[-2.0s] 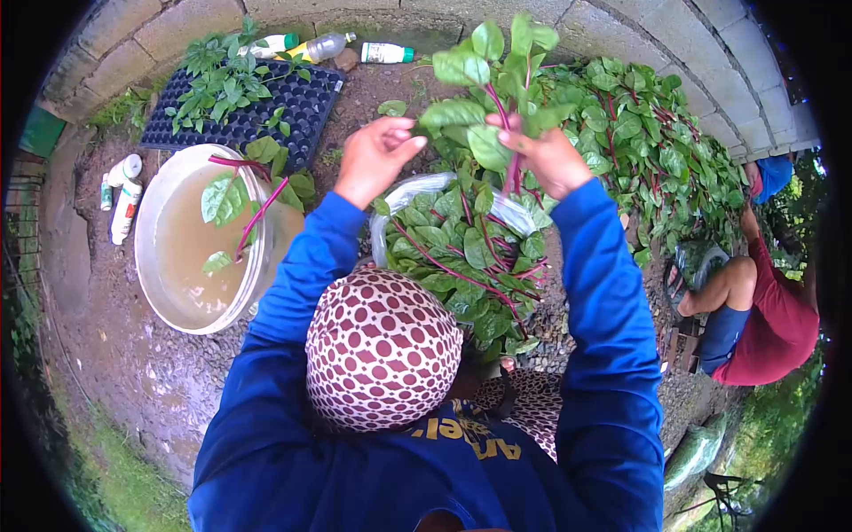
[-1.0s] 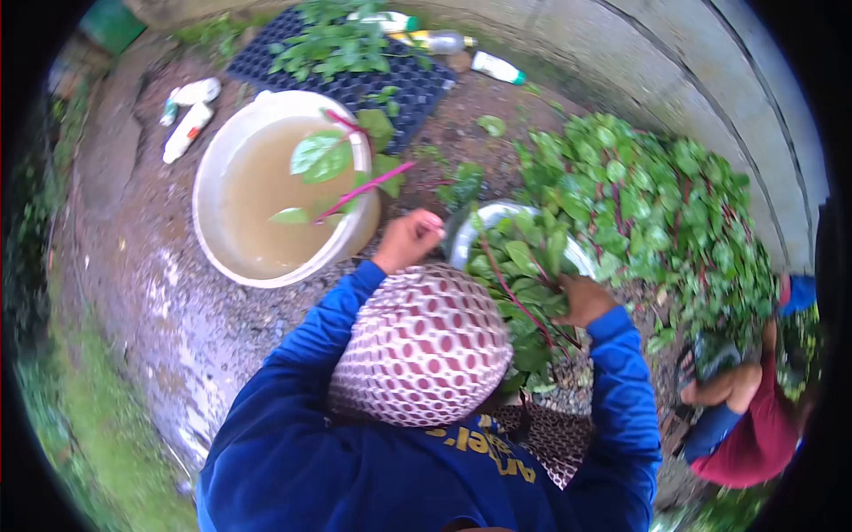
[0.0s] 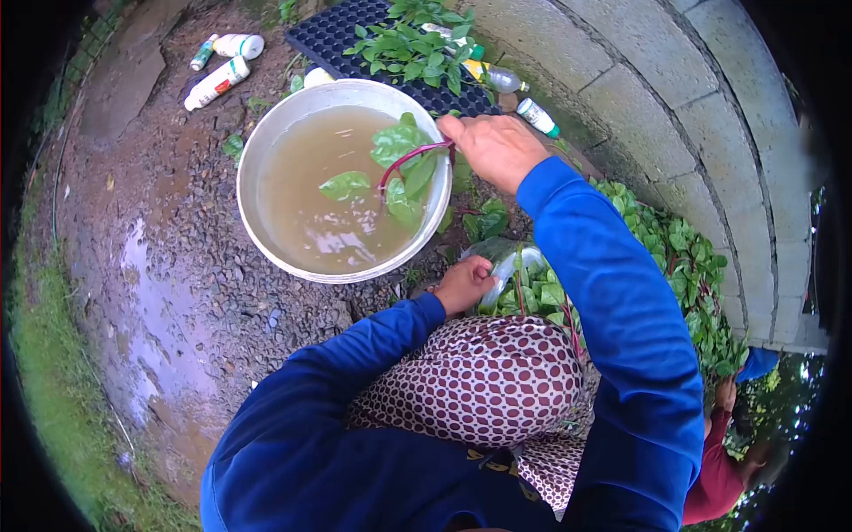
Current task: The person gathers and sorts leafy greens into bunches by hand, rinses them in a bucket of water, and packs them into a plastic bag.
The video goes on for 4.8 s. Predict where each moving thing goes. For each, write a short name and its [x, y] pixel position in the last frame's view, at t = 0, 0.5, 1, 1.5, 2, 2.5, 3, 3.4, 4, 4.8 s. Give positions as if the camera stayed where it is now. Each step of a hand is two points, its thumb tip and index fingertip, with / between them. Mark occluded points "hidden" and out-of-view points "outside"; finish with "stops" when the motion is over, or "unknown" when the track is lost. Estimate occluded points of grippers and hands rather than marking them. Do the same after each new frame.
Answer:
long red-stemmed leafy sprigs: [402, 165] [511, 151] [547, 282] [581, 313] [581, 313] hidden hidden hidden hidden hidden
clear plastic bag: [519, 282] [529, 319] [523, 311] [548, 315] [534, 316] [570, 320] [563, 314] [532, 311] [528, 326] [528, 326]
large bunch of red-stemmed greens: hidden hidden hidden hidden hidden hidden hidden hidden [614, 258] [582, 219]
left hand: [496, 281]/[488, 271] [525, 270]/[510, 245] [530, 229]/[535, 229] [576, 237]/[577, 238] [562, 238]/[561, 245] [612, 226]/[608, 230] [606, 237]/[604, 239] [588, 250]/[591, 230] [608, 257]/[605, 258] [594, 250]/[589, 245]
right hand: [469, 136]/[455, 129] [600, 187]/[598, 186] [565, 353]/[563, 352] [607, 358]/[606, 348] [578, 362]/[575, 354] [620, 388]/[620, 393] [565, 318]/[591, 295] [524, 330]/[537, 302] [614, 289]/[614, 291] [612, 280]/[621, 278]

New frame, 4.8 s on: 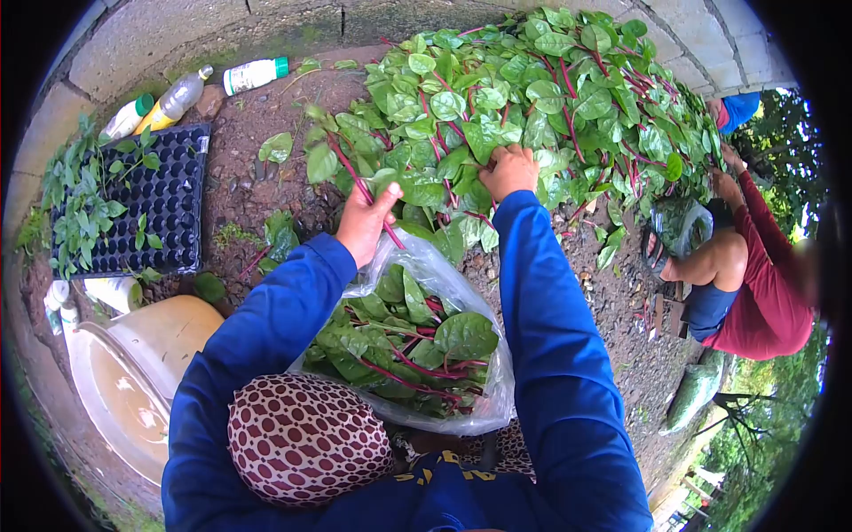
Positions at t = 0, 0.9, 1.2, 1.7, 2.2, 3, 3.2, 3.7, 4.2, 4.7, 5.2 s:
large bunch of red-stemmed greens: [346, 162] [335, 145] [333, 152] [324, 152] [328, 157] [326, 151] [322, 149] [341, 147] [316, 141] [309, 171] [301, 152]
red-stemmed leafy sprig: hidden hidden hidden hidden hidden hidden hidden hidden hidden [471, 146] [366, 73]
left hand: [397, 186]/[391, 179] [373, 174]/[385, 176] [366, 174]/[369, 179] [348, 163]/[363, 163] [351, 177]/[373, 164] [367, 158]/[373, 156] [368, 157]/[372, 156] [372, 154]/[384, 154] [343, 159]/[350, 162] [331, 181]/[338, 184] [317, 146]/[328, 147]
right hand: [484, 171]/[497, 156] [434, 172]/[439, 164] [441, 163]/[449, 140] [437, 158]/[446, 152] [381, 175]/[389, 177] [386, 191]/[386, 173] [387, 192]/[384, 171] [377, 202]/[382, 194] [505, 190]/[510, 187] [473, 141]/[473, 143] [377, 97]/[389, 86]

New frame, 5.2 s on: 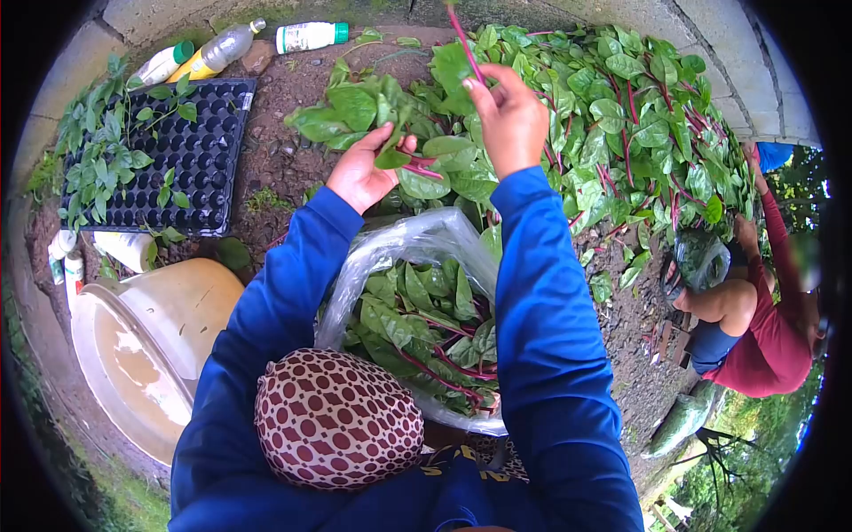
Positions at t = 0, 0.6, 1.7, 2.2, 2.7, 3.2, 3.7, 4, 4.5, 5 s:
large bunch of red-stemmed greens: [366, 126] [393, 142] [404, 144] [412, 146] [406, 148] [395, 146] [385, 150] [387, 149] [393, 151] [405, 150]
left hand: [385, 123]/[396, 126] [419, 171]/[428, 169] [445, 181]/[448, 176] [444, 182]/[450, 185] [433, 180]/[438, 178] [418, 179]/[430, 179] [420, 190]/[427, 184] [420, 188]/[428, 183] stops
right hand: [469, 88]/[482, 78] [569, 167]/[571, 163] [510, 170]/[528, 169] [449, 212]/[452, 191] [568, 142]/[571, 142] [434, 191]/[428, 184] [484, 143]/[499, 148] [548, 146]/[548, 153] [563, 94]/[561, 107] [501, 187]/[502, 185]

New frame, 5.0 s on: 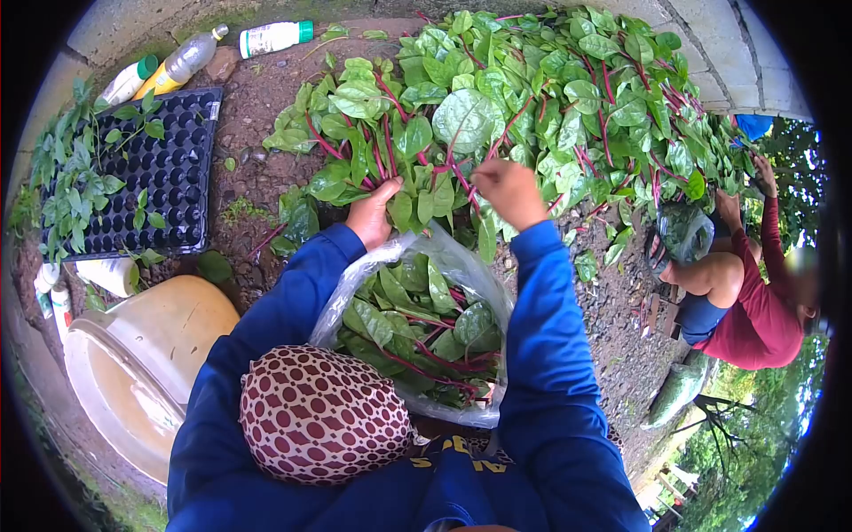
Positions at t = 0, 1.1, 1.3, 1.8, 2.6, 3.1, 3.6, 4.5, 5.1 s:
large bunch of red-stemmed greens: [377, 146] [367, 154] [367, 154] [364, 155] [351, 158] [349, 151] [296, 148] [339, 152] [344, 163]
left hand: [400, 180]/[407, 177] [379, 179]/[398, 175] [378, 179]/[397, 177] [380, 181]/[397, 178] [375, 178]/[390, 174] [368, 173]/[391, 163] [303, 163]/[317, 152] [375, 181]/[381, 175] [367, 186]/[389, 182]
right hand: [477, 176]/[478, 174] [507, 193]/[517, 189] [502, 191]/[514, 180] [507, 154]/[512, 161] [473, 187]/[482, 178] [400, 194]/[396, 187] [426, 168]/[445, 158] [381, 207]/[396, 191] [497, 190]/[499, 183]

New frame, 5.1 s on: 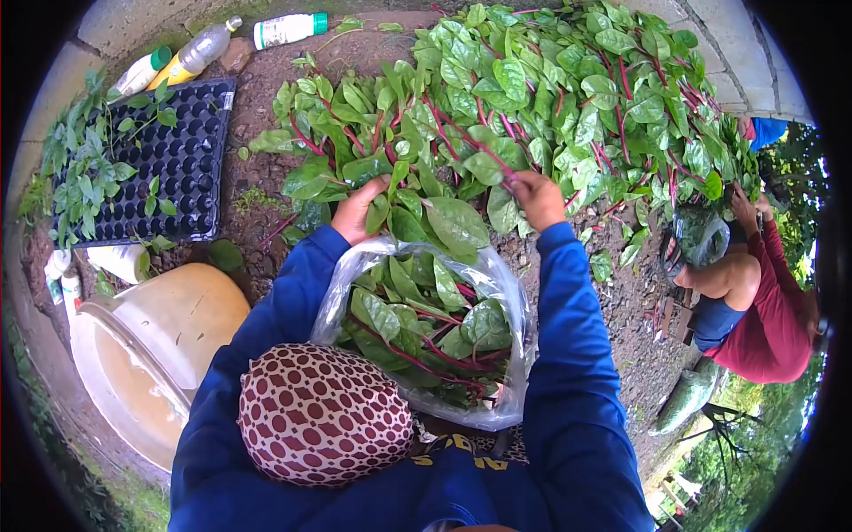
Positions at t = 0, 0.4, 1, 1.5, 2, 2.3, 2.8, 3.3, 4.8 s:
large bunch of red-stemmed greens: [357, 153] [355, 152] [355, 151] [353, 153] [362, 154] [363, 156] [353, 158] [358, 141] [107, 406]
red-stemmed leafy sprig: hidden hidden hidden [452, 89] [565, 123] [538, 45] hidden hidden hidden
left hand: [380, 176]/[403, 173] [379, 174]/[404, 173] [383, 180]/[402, 176] [374, 176]/[400, 177] [374, 174]/[403, 178] [376, 178]/[403, 178] [359, 185]/[387, 188] [403, 175]/[401, 161] [360, 335]/[367, 325]
right hand: [512, 185]/[514, 177] [494, 201]/[492, 201] [447, 119]/[454, 121] [465, 117]/[464, 118] [543, 144]/[540, 130] [536, 84]/[527, 78] [422, 175]/[441, 169] [429, 164]/[433, 149] [154, 424]/[138, 395]

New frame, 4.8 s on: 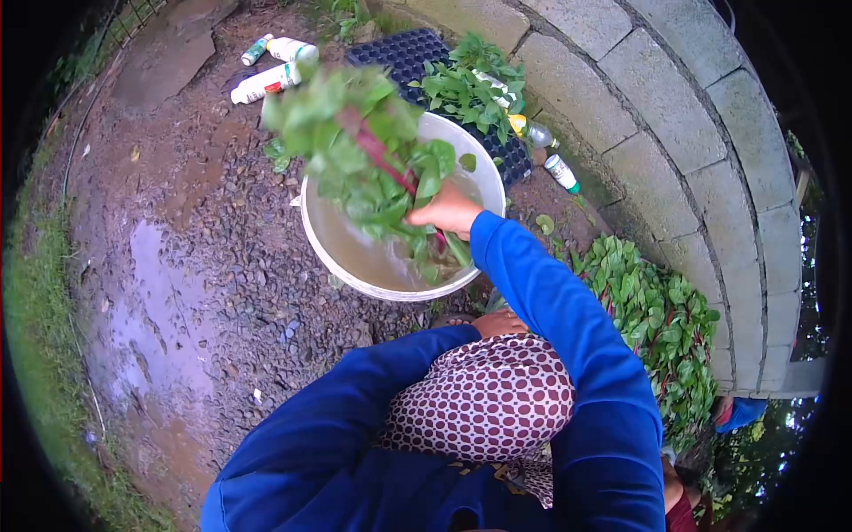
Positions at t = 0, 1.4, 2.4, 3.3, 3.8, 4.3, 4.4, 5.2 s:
clear plastic bag: hidden [543, 322] [530, 368] [550, 340] [521, 352] [514, 347] stops
large bunch of red-stemmed greens: [370, 153] [497, 112] [614, 272] [533, 328] [540, 368] [546, 351] stops
left hand: [516, 335]/[527, 331] [519, 336]/[527, 326] [556, 290]/[556, 294] [605, 284]/[608, 269] [538, 309]/[533, 317] [597, 270]/[589, 270] [566, 281]/[563, 282] [567, 291]/[558, 296]
right hand: [407, 218]/[407, 195] [510, 139]/[502, 114] [628, 346]/[624, 326] [569, 375]/[566, 374] [580, 397]/[604, 372] [589, 292]/[589, 300] [580, 293]/[580, 299] [564, 296]/[565, 302]

